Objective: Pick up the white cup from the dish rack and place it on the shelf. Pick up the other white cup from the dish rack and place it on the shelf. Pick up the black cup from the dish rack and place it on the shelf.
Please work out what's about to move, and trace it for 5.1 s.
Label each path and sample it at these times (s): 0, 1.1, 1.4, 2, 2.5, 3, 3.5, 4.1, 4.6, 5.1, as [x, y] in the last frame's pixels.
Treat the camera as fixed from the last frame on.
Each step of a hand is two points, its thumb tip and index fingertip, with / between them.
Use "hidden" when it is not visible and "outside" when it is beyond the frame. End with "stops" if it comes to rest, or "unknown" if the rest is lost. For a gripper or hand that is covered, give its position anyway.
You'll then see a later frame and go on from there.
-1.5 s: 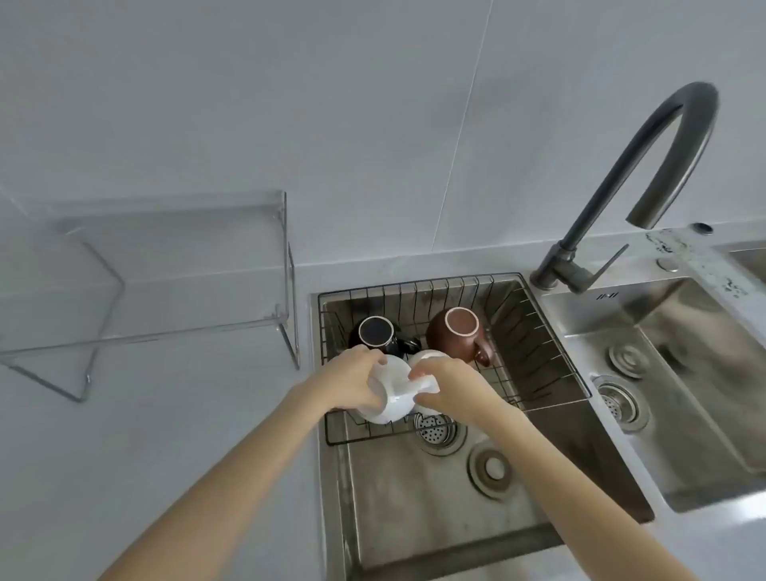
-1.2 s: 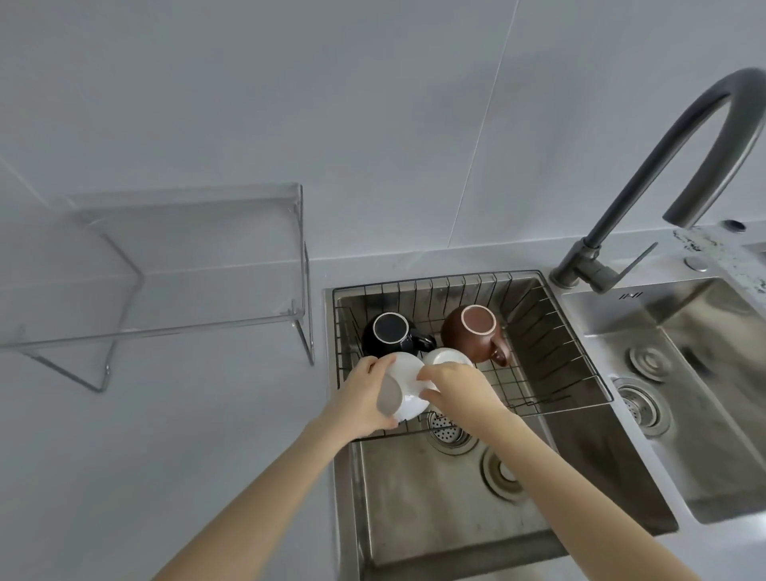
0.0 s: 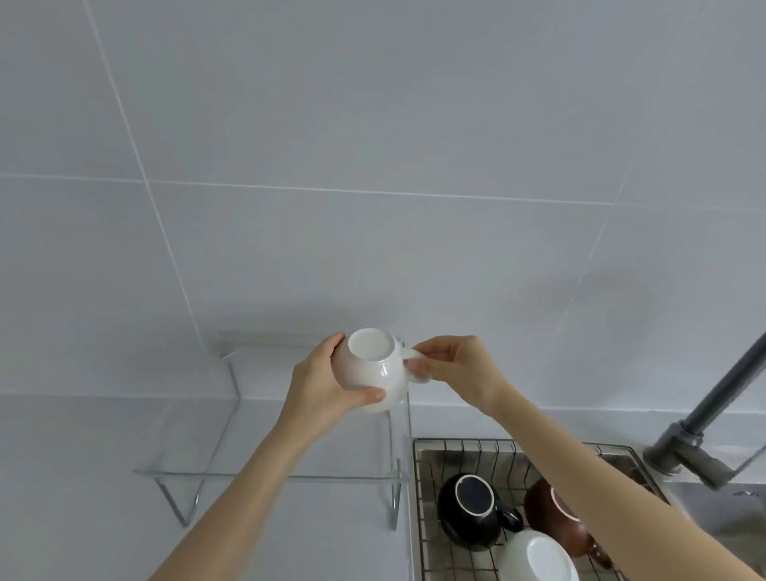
white ceramic cup: [371, 369] [374, 361] [351, 364] stops
white ceramic cup: [536, 561] [536, 561] [536, 561] [549, 578] [549, 574] [511, 461] [357, 415] [353, 427] stops
black ceramic cup: [469, 510] [469, 510] [469, 510] [469, 510] [469, 510] [469, 510] [469, 510] [469, 510] [469, 510] [485, 506]
left hand: [387, 396]/[351, 335] [396, 373]/[366, 325] [533, 467]/[523, 433] outside/[534, 532] outside/[532, 527] [531, 508]/[491, 420] [367, 453]/[350, 389] [362, 458]/[347, 398] [549, 527]/[530, 448] [497, 532]/[473, 465]
right hand: [410, 367]/[408, 359] [460, 356]/[452, 352] [546, 465]/[536, 459] outside outside [552, 475]/[559, 468] [394, 421]/[400, 416] [391, 424]/[391, 410] [525, 473]/[519, 470] [512, 527]/[507, 502]

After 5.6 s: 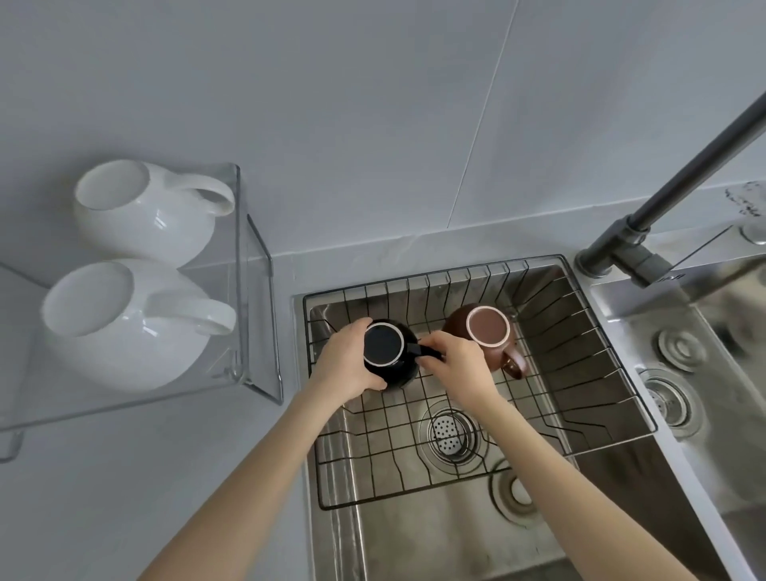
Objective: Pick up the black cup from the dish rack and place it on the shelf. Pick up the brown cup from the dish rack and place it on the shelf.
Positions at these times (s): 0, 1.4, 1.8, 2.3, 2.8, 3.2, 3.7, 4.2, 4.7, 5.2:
black ceramic cup: [388, 353] outside [16, 244] [23, 244] [24, 233] stops
brown ceramic cup: [481, 335] [481, 335] [481, 335] [481, 335] [481, 335] [481, 335] [473, 342] [471, 339] [453, 269] [116, 194]
left hand: [390, 387]/[373, 319] outside outside outside outside [332, 293]/[324, 216] [479, 373]/[468, 308] [476, 368]/[467, 304] [462, 306]/[444, 220] [55, 278]/outside
right hand: [419, 357]/[415, 346] outside [1, 223]/outside [1, 228]/outside [1, 185]/outside [357, 189]/[338, 187] [526, 360]/[525, 346] [503, 362]/[510, 355] [497, 297]/[504, 283] [101, 222]/[131, 206]

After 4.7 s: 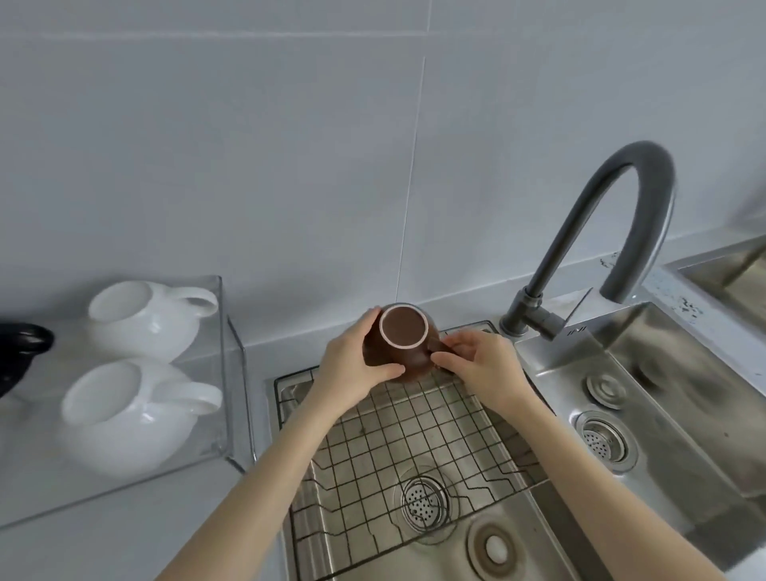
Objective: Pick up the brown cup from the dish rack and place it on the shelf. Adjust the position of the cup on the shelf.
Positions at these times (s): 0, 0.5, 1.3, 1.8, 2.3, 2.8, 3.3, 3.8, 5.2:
black ceramic cup: [10, 357] [10, 357] [10, 357] [10, 357] [10, 357] [10, 357] outside outside outside
brown ceramic cup: [402, 341] [110, 315] outside outside outside outside outside stops
left hand: [406, 369]/[385, 304] [104, 372]/[8, 271] outside outside outside outside outside outside [135, 455]/[119, 385]
right hand: [432, 359]/[437, 347] [143, 330]/[162, 318] outside outside outside outside [29, 321]/[30, 307] [42, 340]/[46, 338] [206, 405]/[196, 385]

